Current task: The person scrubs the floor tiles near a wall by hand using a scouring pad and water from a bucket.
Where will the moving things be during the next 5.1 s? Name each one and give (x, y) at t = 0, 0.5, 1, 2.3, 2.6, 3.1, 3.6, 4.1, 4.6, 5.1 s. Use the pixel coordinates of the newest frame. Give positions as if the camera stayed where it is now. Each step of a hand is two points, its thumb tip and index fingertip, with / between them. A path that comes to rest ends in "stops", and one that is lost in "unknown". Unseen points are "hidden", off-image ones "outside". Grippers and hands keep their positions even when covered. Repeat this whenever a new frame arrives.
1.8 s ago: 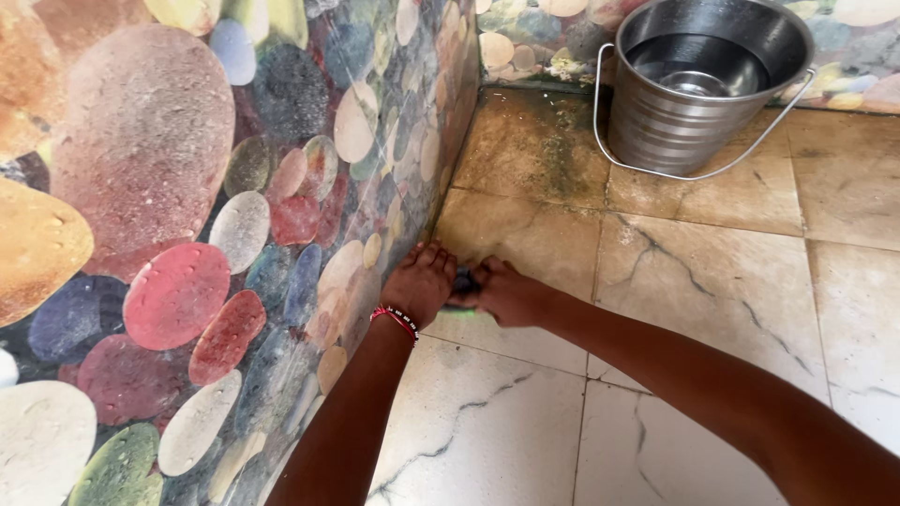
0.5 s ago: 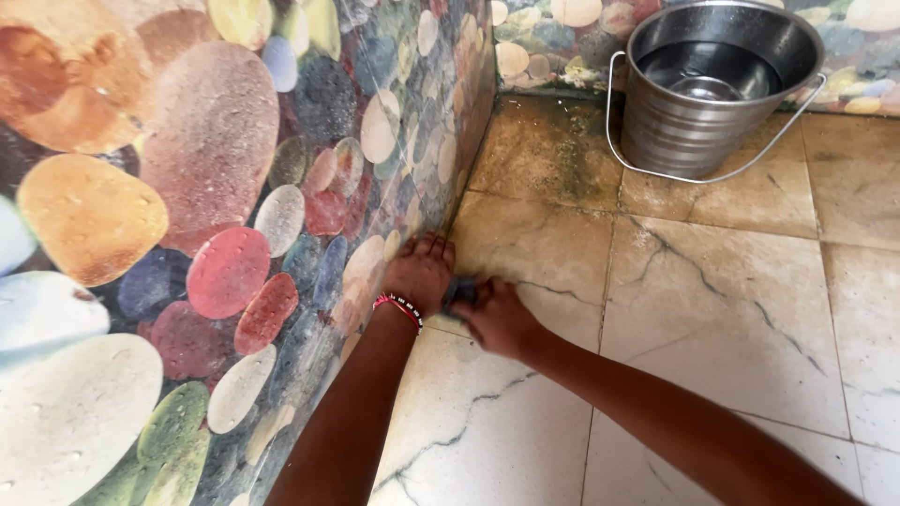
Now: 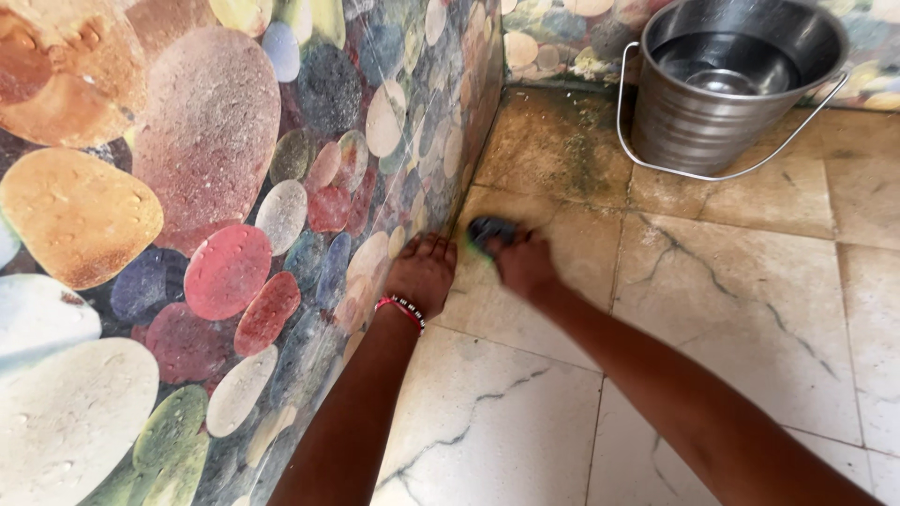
black scrub brush with green scouring pad: (491, 233) (520, 237) (448, 355) (589, 227) (565, 239) (601, 234) (689, 225) (550, 239) (517, 249) (573, 216)
left hand: (439, 275)/(448, 241) (445, 273)/(454, 240) (454, 276)/(463, 240) (452, 266)/(464, 232) (463, 263)/(475, 227) (470, 262)/(483, 229) (469, 262)/(481, 231) (465, 262)/(479, 229) (465, 262)/(474, 230) (444, 277)/(453, 246)
right hand: (501, 262)/(494, 245) (524, 269)/(519, 248) (469, 385)/(451, 368) (586, 253)/(593, 242) (572, 269)/(569, 246) (598, 269)/(596, 252) (670, 245)/(682, 236) (556, 266)/(552, 251) (523, 280)/(525, 261) (557, 242)/(566, 218)

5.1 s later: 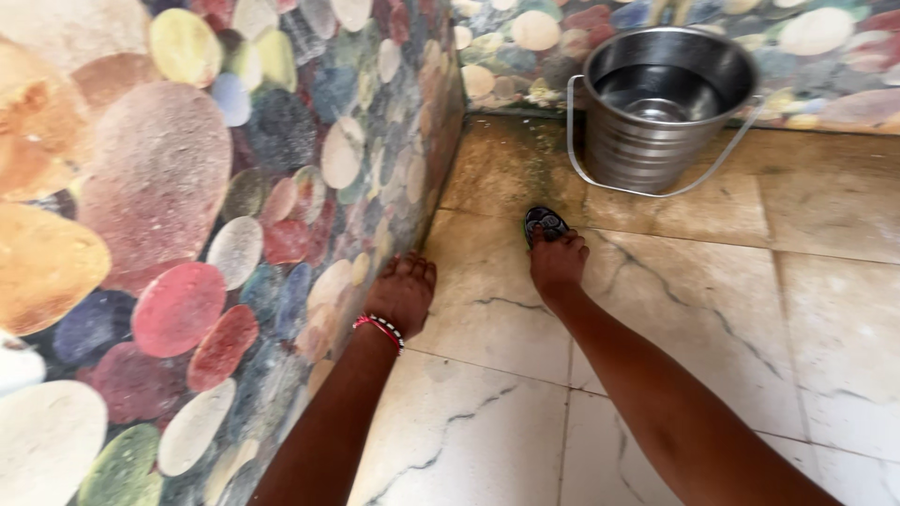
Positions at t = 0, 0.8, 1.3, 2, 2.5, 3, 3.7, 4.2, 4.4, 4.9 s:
black scrub brush with green scouring pad: (546, 228) (456, 252) (530, 259) (546, 283) (607, 233) (633, 231) (583, 233) (507, 277) (563, 246) (486, 287)
left hand: (420, 294)/(428, 262) (416, 307)/(425, 274) (430, 295)/(439, 263) (445, 285)/(454, 256) (443, 287)/(455, 255) (441, 289)/(452, 257) (429, 286)/(440, 254) (428, 290)/(437, 251) stops
right hand: (532, 253)/(539, 230) (476, 278)/(453, 258) (536, 287)/(532, 266) (561, 313)/(551, 288) (603, 263)/(607, 237) (622, 259)/(631, 235) (586, 261)/(591, 239) (519, 308)/(512, 285) (564, 277)/(561, 252) (501, 317)/(492, 295)

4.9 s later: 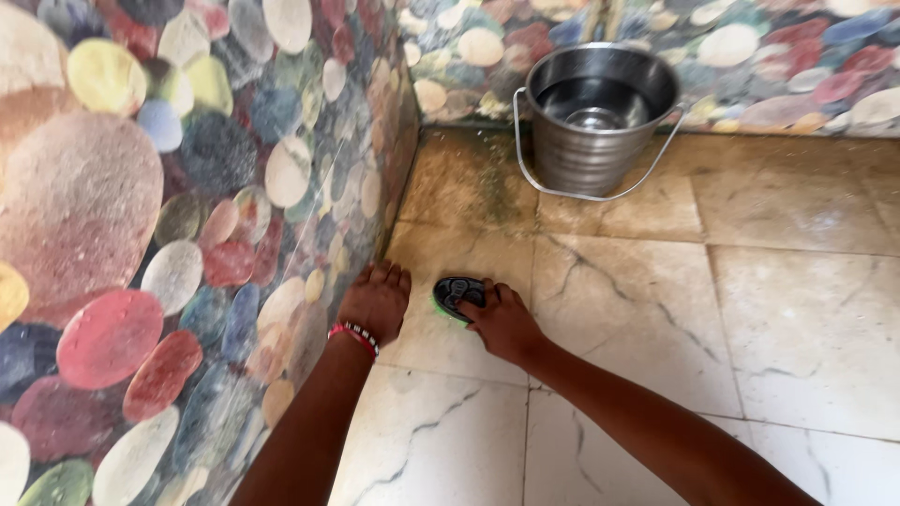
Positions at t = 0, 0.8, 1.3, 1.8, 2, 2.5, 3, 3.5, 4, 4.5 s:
black scrub brush with green scouring pad: (458, 297) (543, 247) (478, 327) (572, 240) (522, 261) (568, 249) (617, 228) (487, 260) (462, 250) (461, 247)
left hand: (395, 300)/(403, 269) (398, 299)/(407, 267) (399, 303)/(408, 270) (399, 309)/(401, 269) (415, 291)/(422, 259) (421, 289)/(425, 255) (402, 300)/(404, 261) (395, 301)/(398, 267) (387, 308)/(394, 278) (391, 318)/(390, 287)
right hand: (475, 325)/(465, 304) (550, 273)/(547, 254) (502, 354)/(486, 335) (579, 266)/(579, 255) (534, 290)/(529, 269) (571, 280)/(572, 262) (605, 251)/(613, 236) (495, 291)/(488, 268) (473, 281)/(461, 259) (475, 268)/(462, 255)

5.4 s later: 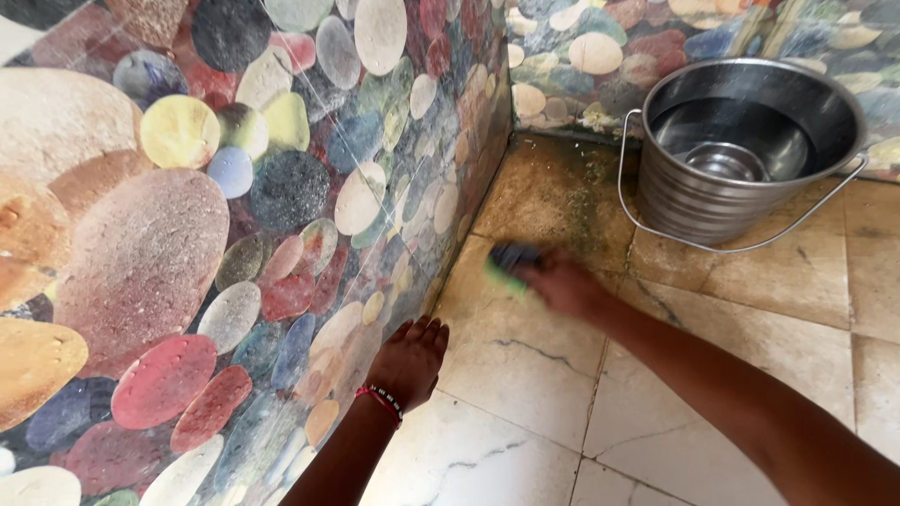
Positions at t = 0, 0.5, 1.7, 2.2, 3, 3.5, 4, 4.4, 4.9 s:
black scrub brush with green scouring pad: (513, 263) (468, 328) (581, 260) (544, 344) (623, 256) (617, 288) (613, 319) (635, 278) (625, 289)
left hand: (429, 363)/(441, 326) (430, 360)/(441, 326) (428, 360)/(440, 322) (427, 359)/(441, 320) (434, 353)/(452, 316) (436, 358)/(451, 323) (431, 360)/(451, 325) (441, 358)/(455, 318) (444, 353)/(459, 314)
right hand: (534, 286)/(511, 271) (495, 344)/(462, 338) (602, 293)/(577, 271) (576, 372)/(545, 354) (637, 290)/(619, 263) (640, 320)/(617, 295) (639, 350)/(615, 321) (653, 313)/(639, 288) (641, 322)/(624, 297)

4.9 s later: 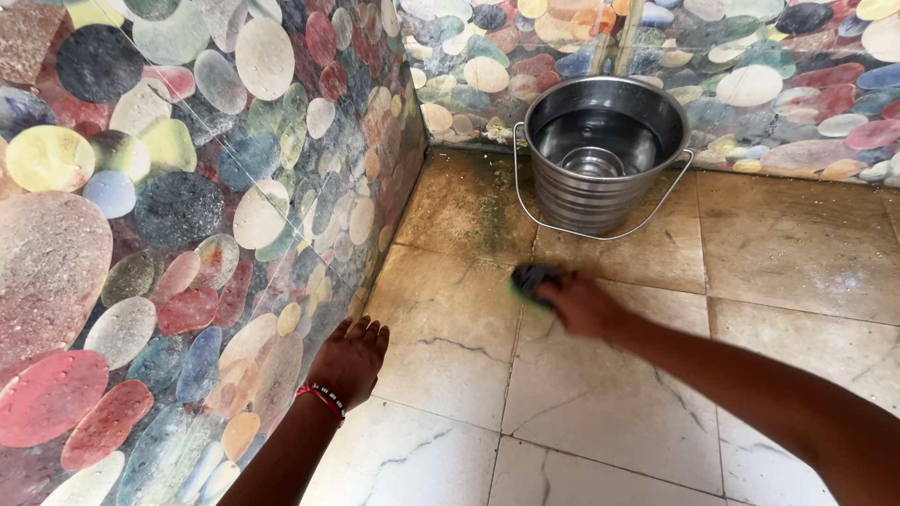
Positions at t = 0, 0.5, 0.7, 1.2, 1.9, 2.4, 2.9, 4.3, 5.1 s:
black scrub brush with green scouring pad: (536, 284) (529, 291) (535, 286) (477, 312) (483, 229) (457, 217) (440, 233) (494, 309) (521, 247)
left hand: (371, 365)/(383, 325) (373, 360)/(383, 321) (373, 361)/(385, 322) (368, 371)/(378, 328) (362, 378)/(372, 340) (364, 379)/(376, 343) (362, 377)/(373, 341) (362, 366)/(373, 329) (375, 362)/(385, 323)
right hand: (552, 312)/(536, 291) (545, 319)/(537, 294) (538, 307)/(537, 275) (493, 335)/(470, 305) (482, 253)/(472, 226) (453, 240)/(449, 218) (448, 260)/(440, 246) (521, 330)/(491, 304) (531, 282)/(514, 251)

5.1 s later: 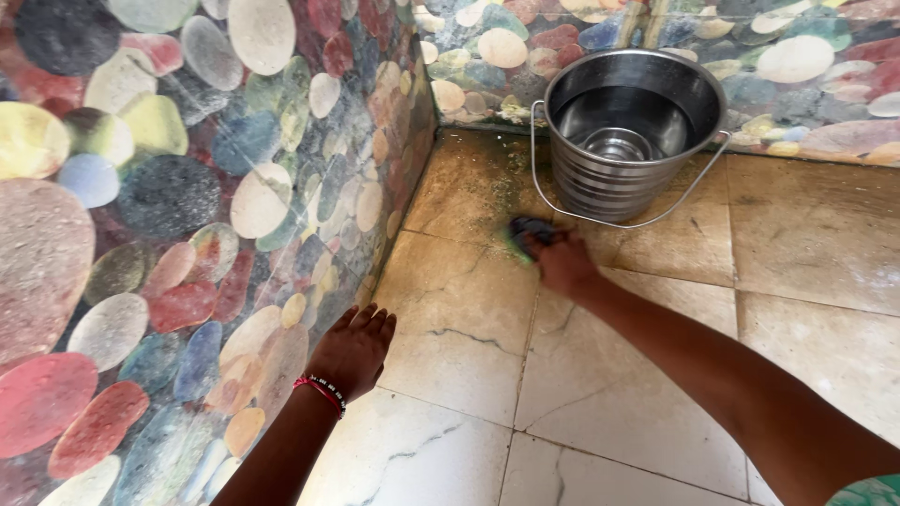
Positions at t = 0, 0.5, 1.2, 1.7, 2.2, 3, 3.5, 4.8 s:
black scrub brush with green scouring pad: (532, 236) (579, 251) (578, 313) (693, 293) (728, 281) (679, 286) (720, 283) (763, 302)
left hand: (377, 353)/(389, 313) (383, 345)/(396, 308) (438, 320)/(462, 287) (454, 306)/(476, 278) (508, 259)/(517, 247) (576, 199)/(573, 180) (699, 223)/(702, 209) (766, 254)/(756, 235)
right hand: (541, 273)/(524, 240) (587, 283)/(574, 251) (592, 347)/(577, 309) (695, 325)/(688, 290) (713, 312)/(721, 275) (677, 319)/(675, 282) (716, 310)/(711, 278) (752, 337)/(763, 292)

